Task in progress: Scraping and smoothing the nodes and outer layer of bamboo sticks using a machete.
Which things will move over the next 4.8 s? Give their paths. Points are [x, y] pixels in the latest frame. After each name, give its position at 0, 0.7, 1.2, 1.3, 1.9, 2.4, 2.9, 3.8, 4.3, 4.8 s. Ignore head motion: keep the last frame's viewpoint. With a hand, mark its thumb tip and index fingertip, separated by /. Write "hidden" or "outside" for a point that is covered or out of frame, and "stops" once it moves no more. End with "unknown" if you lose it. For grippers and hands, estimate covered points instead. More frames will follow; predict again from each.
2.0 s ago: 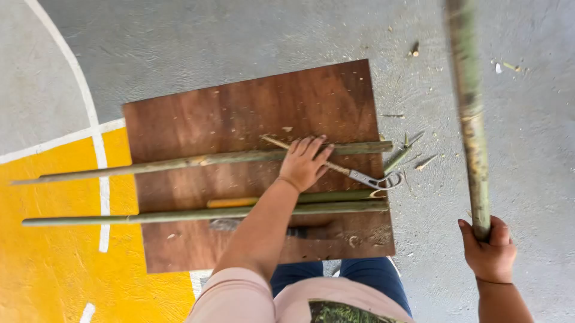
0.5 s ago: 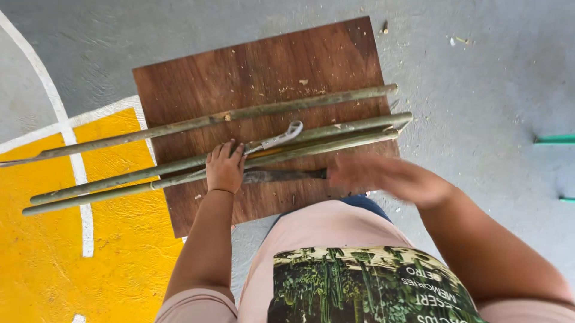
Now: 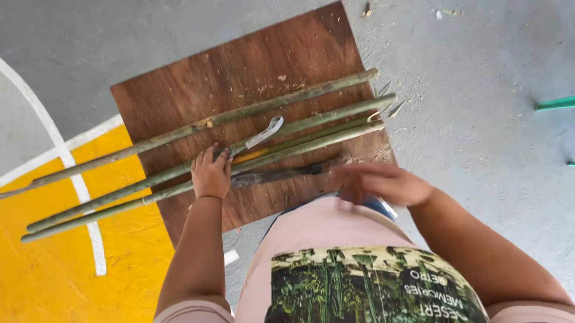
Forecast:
green bamboo pole with pale scraped end: [199, 184] [199, 184] [199, 184] [199, 184] [207, 199] [241, 151] [218, 133] [224, 105] [217, 112] [217, 112]
machete: [292, 172] [296, 186] [357, 198] [373, 203] [413, 170] [425, 174] [437, 206] [437, 176] [437, 161] [436, 172]
small hand saw with white handle: [238, 151] [248, 135] [265, 133] stops
left hand: [230, 156]/[227, 147] [244, 140]/[240, 127] [264, 178]/[252, 160] [250, 164]/[239, 154] [268, 180]/[267, 168] [262, 124]/[266, 99] [270, 102]/[305, 85] [288, 101]/[281, 80] [225, 121]/[203, 104] [212, 131]/[172, 147]
right hand: [347, 182]/[340, 159] [331, 193]/[319, 174] [389, 208]/[390, 196] [409, 211]/[412, 209] [414, 200]/[425, 205] [424, 201]/[435, 205] [440, 233]/[450, 238] [441, 204]/[451, 210] [436, 192]/[445, 195] [438, 199]/[449, 201]

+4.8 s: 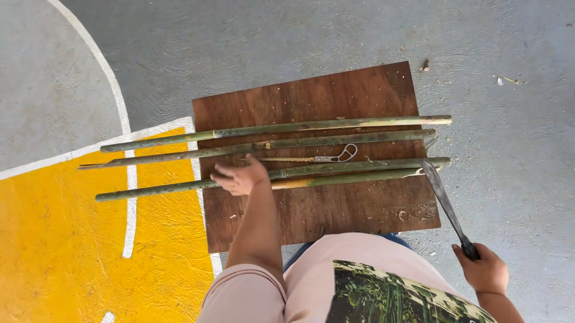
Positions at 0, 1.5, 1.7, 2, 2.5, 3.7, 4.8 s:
dark green mottled bamboo pole: [274, 174] hidden [151, 284] hidden outside hidden hidden
machete: [452, 218] [372, 193] [401, 204] [449, 228] [408, 229] [396, 225] [363, 218]
right hand: [454, 247]/[466, 252] [384, 212]/[400, 214] [414, 224]/[426, 227] [457, 263]/[462, 255] [415, 263]/[417, 246] [406, 249]/[417, 247] [366, 235]/[368, 233]

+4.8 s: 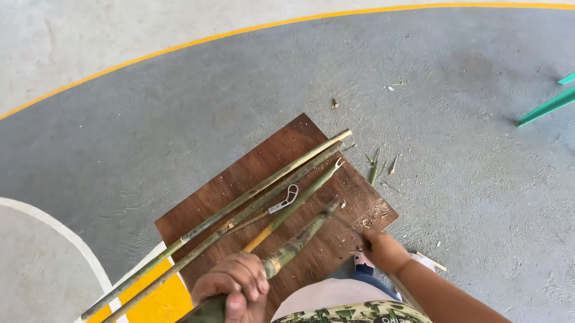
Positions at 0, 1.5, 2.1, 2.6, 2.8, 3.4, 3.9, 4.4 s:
dark green mottled bamboo pole: [243, 283] outside outside outside [270, 320] outside outside outside
machete: [355, 232] [344, 214] [342, 228] [346, 220] [329, 225] [343, 230] [336, 227] [355, 197]
left hand: [236, 298]/[239, 289] outside outside outside outside outside outside outside
right hand: [365, 245]/[366, 242] [357, 233]/[359, 228] [359, 242]/[362, 238] [360, 242]/[363, 239] [359, 247]/[360, 242] [356, 244]/[355, 238] [351, 241]/[351, 235] [366, 220]/[377, 217]

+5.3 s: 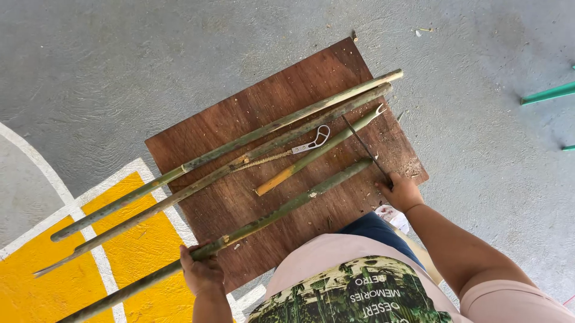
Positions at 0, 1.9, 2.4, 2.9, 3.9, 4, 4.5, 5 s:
dark green mottled bamboo pole: [207, 250] hidden [242, 233] [242, 233] [253, 208] [255, 214] [282, 216] [261, 213]
machete: [373, 158] [329, 172] [327, 171] [330, 176] [394, 156] [394, 170] [379, 197] [389, 189]
right hand: [377, 185]/[390, 184] [346, 191]/[349, 174] [345, 193]/[351, 178] [348, 197]/[358, 182] [399, 183]/[406, 180] [400, 190]/[405, 185] [387, 209]/[393, 203] [395, 203]/[401, 201]

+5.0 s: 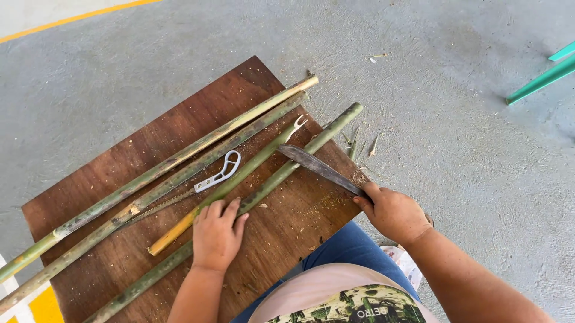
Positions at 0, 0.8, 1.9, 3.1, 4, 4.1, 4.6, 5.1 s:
dark green mottled bamboo pole: [186, 252] [193, 249] [194, 246] [193, 248] [193, 250] [192, 247] stops
machete: [346, 184] [352, 144] [357, 131] [342, 158] [335, 173] [367, 131] [355, 146] [331, 164]
right hand: [357, 199]/[369, 197] [355, 168]/[370, 176] [358, 164]/[368, 172] [357, 167]/[373, 176] [354, 182]/[369, 185] [371, 154]/[381, 163] [366, 153]/[383, 163] [349, 171]/[367, 179]

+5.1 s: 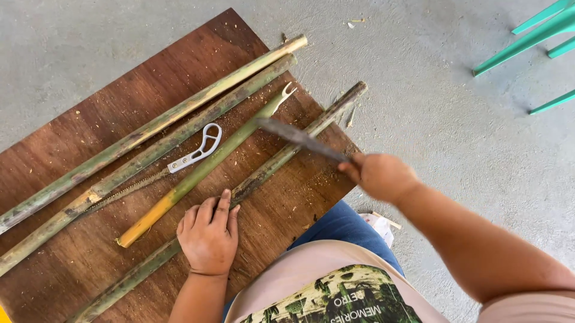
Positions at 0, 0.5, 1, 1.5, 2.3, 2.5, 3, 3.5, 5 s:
machete: [325, 151] [358, 108] [333, 129] [321, 149] [352, 115] [367, 99] [345, 126] [344, 111] [337, 123]
right hand: [346, 158]/[362, 166] [356, 134]/[370, 144] [346, 141]/[362, 151] [342, 151]/[358, 157] [378, 138]/[374, 130] [389, 132]/[389, 124] [378, 138]/[374, 132] [370, 133]/[366, 125] [372, 130]/[365, 126]

